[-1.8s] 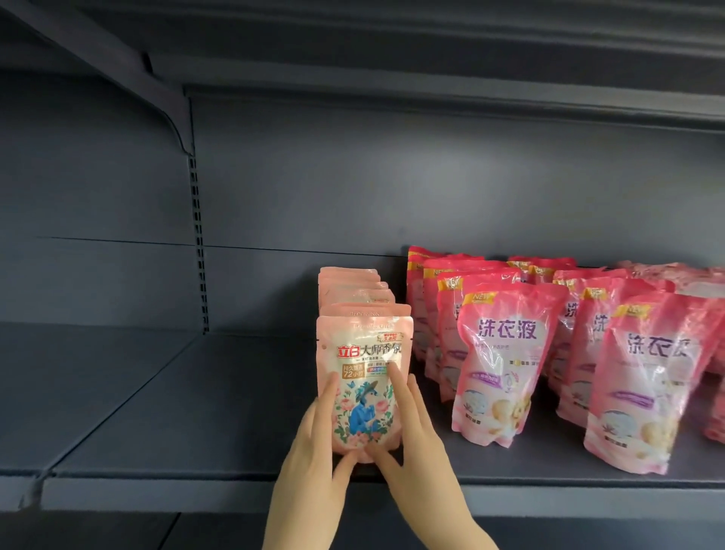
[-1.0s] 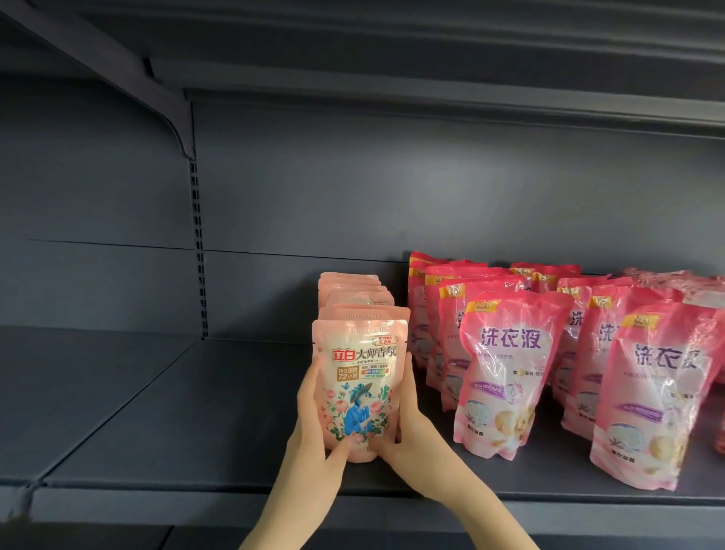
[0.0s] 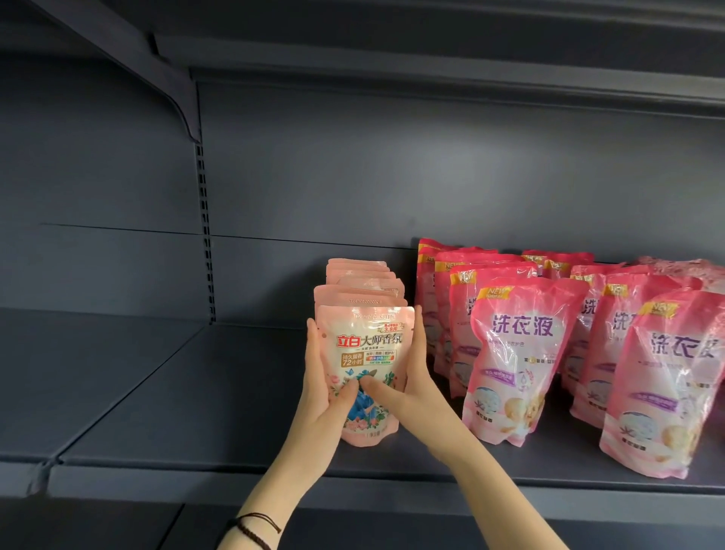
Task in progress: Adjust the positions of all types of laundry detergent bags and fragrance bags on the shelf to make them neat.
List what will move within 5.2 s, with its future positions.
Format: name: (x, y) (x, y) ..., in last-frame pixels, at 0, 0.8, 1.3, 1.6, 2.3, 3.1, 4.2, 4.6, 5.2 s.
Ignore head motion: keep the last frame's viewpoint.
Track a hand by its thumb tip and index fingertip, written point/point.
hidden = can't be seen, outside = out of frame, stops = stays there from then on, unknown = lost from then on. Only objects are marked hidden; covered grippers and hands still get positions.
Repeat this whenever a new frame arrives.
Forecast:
peach fragrance detergent pouch: (365, 374) (361, 375) (362, 377) (362, 377) (362, 377) (362, 377) (363, 378) (359, 374) (331, 372)
peach fragrance detergent pouch: (358, 268) (358, 268) (358, 268) (371, 267) (367, 270) (369, 292) stops
left hand: (364, 380)/(319, 325) (333, 338)/(353, 331) (339, 282)/(343, 285) (352, 264)/(353, 269) (352, 274)/(347, 278) (353, 254)/(350, 267) (329, 395)/(331, 377) (336, 395)/(327, 373) (515, 462)/(513, 436)
right hand: (363, 384)/(415, 309) (358, 388)/(403, 322) (423, 292)/(410, 298) (401, 269)/(391, 273) (385, 284)/(386, 278) (372, 256)/(384, 271) (396, 397)/(387, 392) (423, 419)/(412, 403) (672, 474)/(666, 475)

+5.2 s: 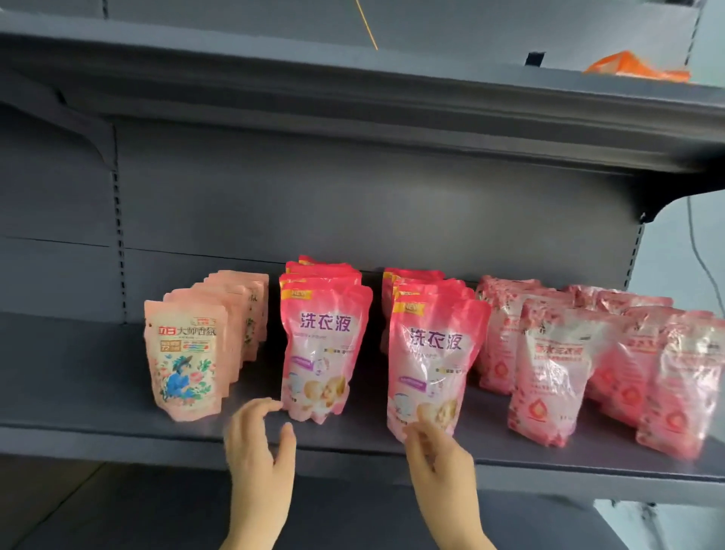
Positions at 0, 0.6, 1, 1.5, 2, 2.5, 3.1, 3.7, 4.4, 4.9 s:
bright pink baby detergent pouch: (322, 350) (321, 350) (314, 346) (309, 348) (305, 348) stops
left hand: (287, 428)/(283, 405) (293, 328)/(298, 327) (279, 318)/(290, 321) (280, 330)/(277, 318) (326, 396)/(323, 380) (502, 451)/(484, 458) (523, 388)/(516, 376) (565, 283)/(564, 282) (523, 285)/(508, 285) (531, 290)/(524, 293)
right hand: (407, 439)/(396, 438) (356, 354)/(352, 339) (356, 344)/(345, 344) (344, 360)/(339, 354) (344, 383)/(348, 399) (537, 444)/(557, 461) (576, 406)/(570, 405) (619, 313)/(637, 330) (551, 295)/(547, 298) (554, 299)/(548, 299)

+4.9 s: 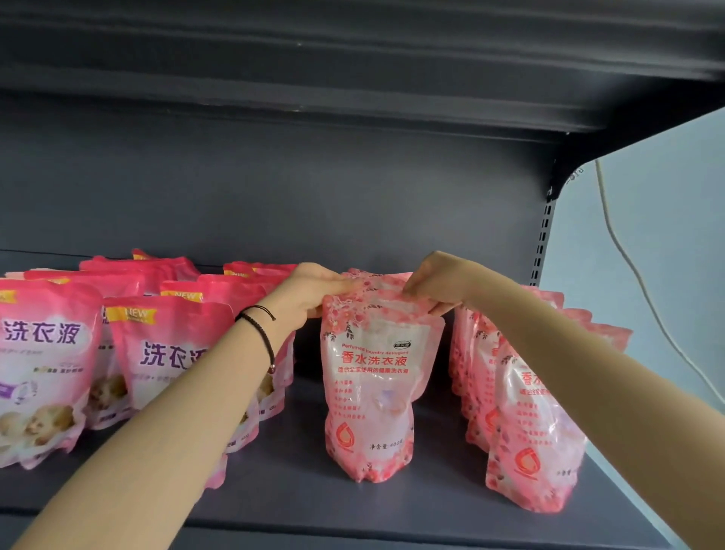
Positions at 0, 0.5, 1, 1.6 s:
left hand: (363, 286)/(360, 290) (305, 320)/(330, 320) (328, 347)/(346, 351) (349, 426)/(327, 387)
right hand: (397, 297)/(397, 297) (446, 316)/(424, 310) (428, 357)/(405, 382) (402, 421)/(428, 382)

